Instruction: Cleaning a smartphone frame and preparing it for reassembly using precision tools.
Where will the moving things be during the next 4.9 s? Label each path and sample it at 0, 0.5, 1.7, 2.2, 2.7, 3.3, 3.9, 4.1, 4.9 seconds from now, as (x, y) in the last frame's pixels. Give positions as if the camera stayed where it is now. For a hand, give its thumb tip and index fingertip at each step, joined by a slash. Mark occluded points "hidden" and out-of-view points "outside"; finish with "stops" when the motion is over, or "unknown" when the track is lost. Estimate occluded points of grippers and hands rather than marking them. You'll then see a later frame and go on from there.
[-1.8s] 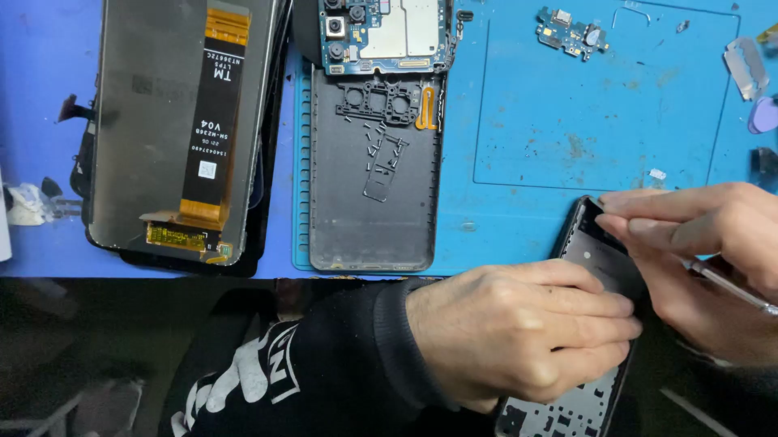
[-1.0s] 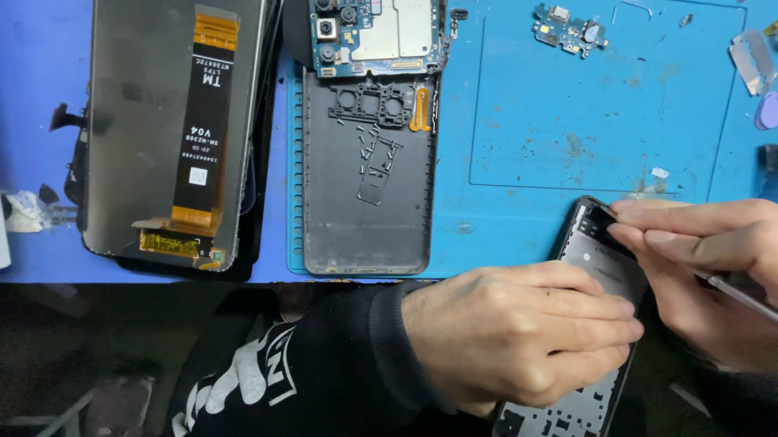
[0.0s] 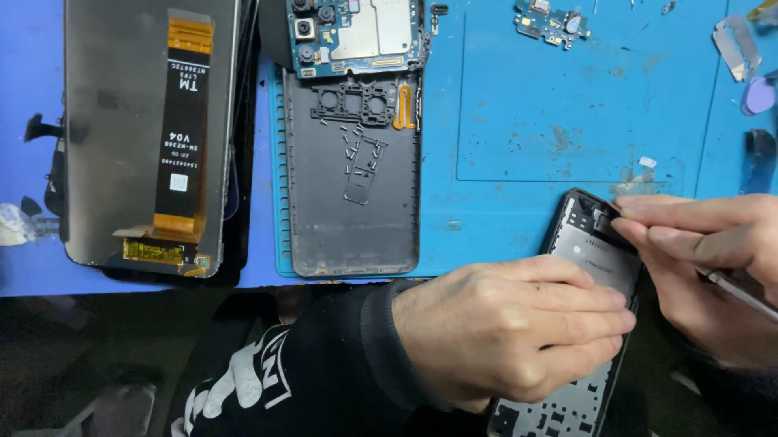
black and silver smartphone frame: (570, 325) (572, 324) (572, 326) (573, 327) (575, 333) (615, 360) outside (740, 430) (725, 302)
double-ended metal spudger: (717, 278) (714, 276) (689, 256) (698, 258) (697, 236) (758, 223) (776, 169) outside outside
left hand: (555, 373)/(614, 335) (558, 369)/(618, 335) (557, 370)/(616, 335) (562, 367)/(619, 335) (569, 370)/(626, 347) (611, 406)/(685, 395) outside outside (653, 372)/(714, 351)
right hand: (635, 225)/(626, 226) (633, 221)/(624, 219) (597, 208)/(641, 220) (615, 213)/(632, 235) (624, 205)/(619, 209) outside/(742, 207) (770, 206)/(748, 184) outside outside

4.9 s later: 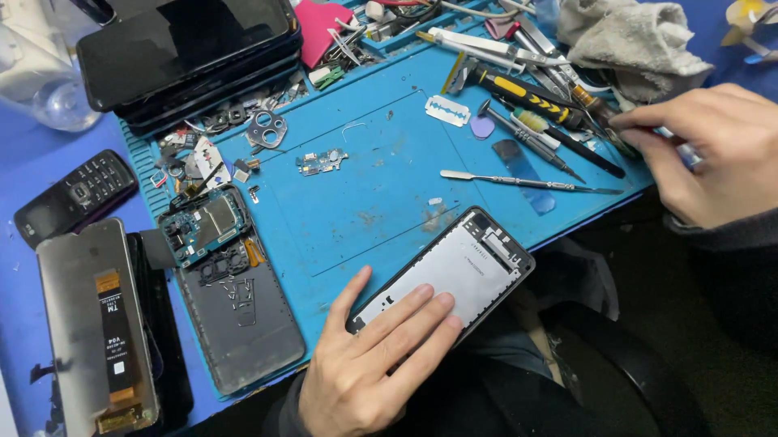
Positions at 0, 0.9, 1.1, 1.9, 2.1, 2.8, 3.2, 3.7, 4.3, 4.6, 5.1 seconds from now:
black and silver smartphone frame: (442, 289) (434, 319) (431, 320) (433, 302) (432, 324) (474, 341) (483, 341) (486, 343) (485, 341) (479, 339) (473, 343)
black tweezers: hidden hidden (558, 71) (573, 198) (575, 202) (560, 248) (566, 254) (566, 255) (571, 251) (564, 245) (559, 249)
left hand: (428, 348)/(451, 319) (422, 369)/(445, 343) (419, 370)/(441, 344) (426, 355)/(437, 335) (442, 364)/(448, 352) (490, 397)/(493, 370) (501, 387)/(497, 364) (500, 392)/(498, 369) (497, 387)/(498, 368) (493, 379)/(493, 368) (478, 379)/(483, 372)
right hand: (632, 133)/(623, 116) (562, 109)/(552, 90) (579, 99)/(586, 80) (572, 191)/(562, 174) (586, 193)/(566, 191) (540, 250)/(545, 231) (545, 257)/(555, 251) (545, 256)/(554, 248) (543, 254)/(536, 253) (535, 246)/(537, 251) (530, 250)/(528, 258)

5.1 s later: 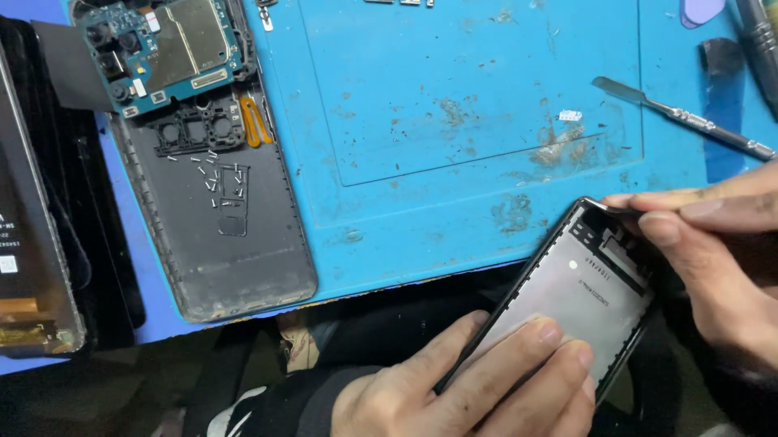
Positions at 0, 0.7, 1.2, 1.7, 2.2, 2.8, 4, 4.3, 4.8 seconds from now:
black and silver smartphone frame: (552, 333) (513, 322) (508, 327) (495, 317) (507, 280) (504, 277) (477, 262) (470, 269) (478, 269)
black tweezers: (717, 223) (720, 217) (718, 217) (716, 212) (748, 212) (737, 217) (706, 179) (729, 186) (733, 203)
left hand: (546, 383)/(561, 381) (509, 390)/(522, 386) (510, 397)/(526, 380) (469, 391)/(496, 366) (499, 369)/(524, 335) (491, 361)/(522, 327) (468, 316)/(502, 287) (558, 317)/(589, 279) (562, 310)/(595, 272)
right hand: (661, 210)/(651, 221) (672, 203)/(675, 195) (645, 194)/(622, 202) (646, 203)/(608, 199) (708, 201)/(719, 190) (691, 205)/(679, 205) (636, 166)/(641, 182) (659, 164)/(732, 135) (665, 181)/(675, 197)

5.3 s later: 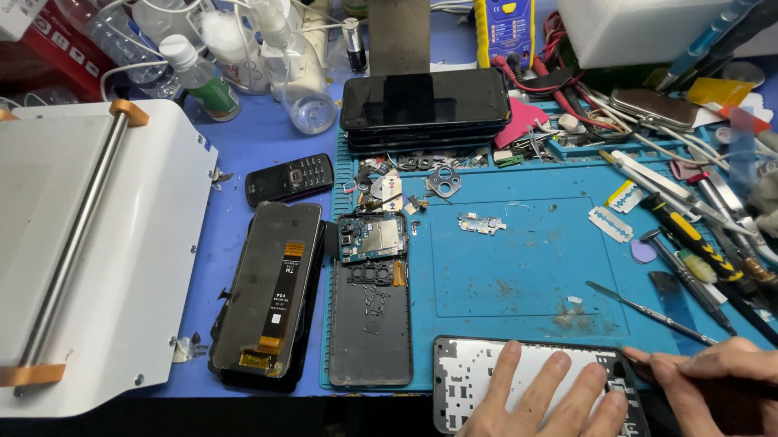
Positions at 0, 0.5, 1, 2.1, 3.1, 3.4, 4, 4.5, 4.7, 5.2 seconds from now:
black and silver smartphone frame: (537, 391) (530, 390) (523, 371) (525, 372) (527, 374) (527, 371) (528, 372) (532, 392) (526, 389) (527, 380)
black tweezers: (717, 381) (746, 392) (723, 386) (698, 366) (712, 370) (720, 372) (712, 368) (723, 383) (708, 376) (708, 363)
left hand: (605, 435)/(607, 397) (592, 436)/(608, 392) (579, 395)/(591, 363) (579, 400)/(587, 363) (584, 406)/(591, 368) (583, 403)/(590, 363) (583, 409)/(592, 368) (598, 429)/(607, 393) (589, 417)/(597, 379) (601, 419)/(605, 386)
right hand: (663, 349)/(673, 376) (672, 375)/(675, 384) (677, 368)/(662, 366) (669, 350)/(669, 350) (666, 355)/(658, 372) (675, 362)/(674, 379) (665, 347)/(658, 362) (660, 362)/(695, 359) (655, 358)/(687, 350) (659, 346)/(693, 346)

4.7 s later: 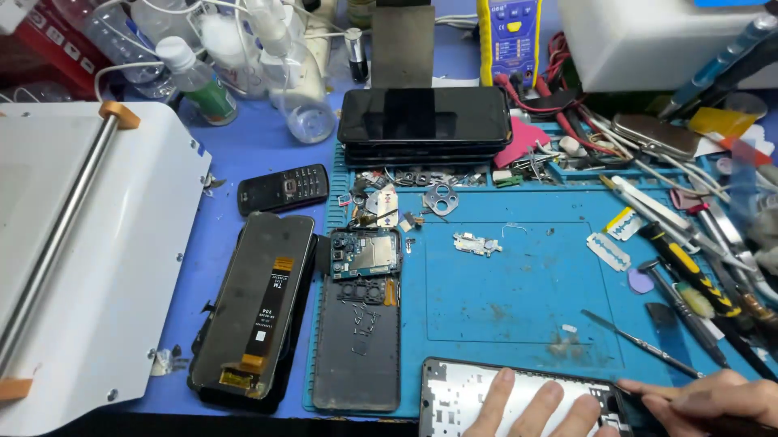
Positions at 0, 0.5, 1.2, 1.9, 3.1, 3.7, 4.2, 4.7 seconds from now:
black and silver smartphone frame: (523, 415) (525, 408) (525, 400) (523, 386) (525, 389) (518, 401) (519, 405) (529, 402)
black tweezers: (712, 414) (714, 401) (714, 396) (734, 403) (721, 389) (697, 388) (705, 397) (752, 411)
left hand: outside/(599, 411) outside/(608, 422) outside/(596, 400) (581, 426)/(594, 385) outside/(598, 391) outside/(603, 412) outside/(610, 423) outside/(606, 414)
right hand: (657, 389)/(693, 385) (662, 378)/(700, 382) (653, 376)/(694, 374) (676, 387)/(651, 376) (679, 371)/(667, 373) (635, 373)/(669, 376) (690, 365)/(715, 364) (673, 392)/(676, 385)

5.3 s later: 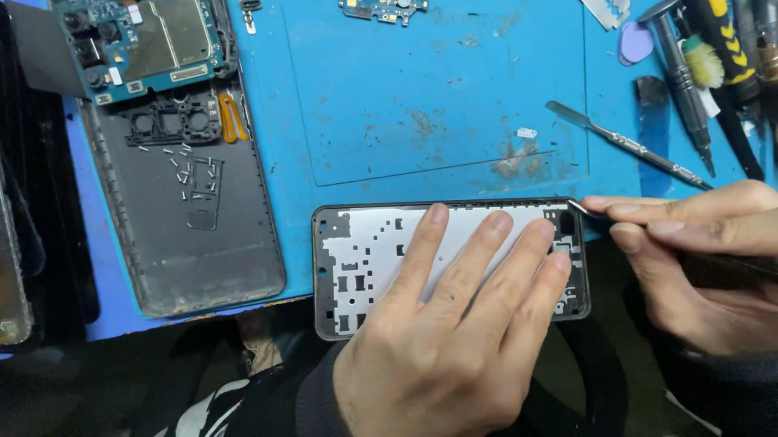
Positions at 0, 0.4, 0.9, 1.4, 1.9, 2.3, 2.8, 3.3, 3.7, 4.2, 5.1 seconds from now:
black and silver smartphone frame: (451, 267) (451, 262) (451, 264) (452, 261) (452, 265) (454, 269) (470, 287) (465, 266) stops
black tweezers: (687, 248) (693, 241) (691, 242) (674, 228) (680, 227) (682, 229) (692, 242) (680, 224) (678, 219) (674, 216) (696, 222)
left hand: (535, 322)/(553, 257) (537, 312)/(551, 249) (539, 312)/(550, 253) (536, 319)/(549, 252) (537, 315)/(548, 256) (541, 326)/(551, 259) (549, 332)/(565, 289) (537, 310)/(560, 269) (543, 309)/(570, 273) (544, 313)/(561, 273) (551, 312)/(565, 274)
right hand: (630, 218)/(662, 221) (643, 215)/(639, 219) (637, 216)/(623, 222) (629, 195)/(651, 194) (633, 210)/(642, 220) (623, 206)/(615, 219) (613, 225)/(666, 227) (607, 202)/(643, 213) stops

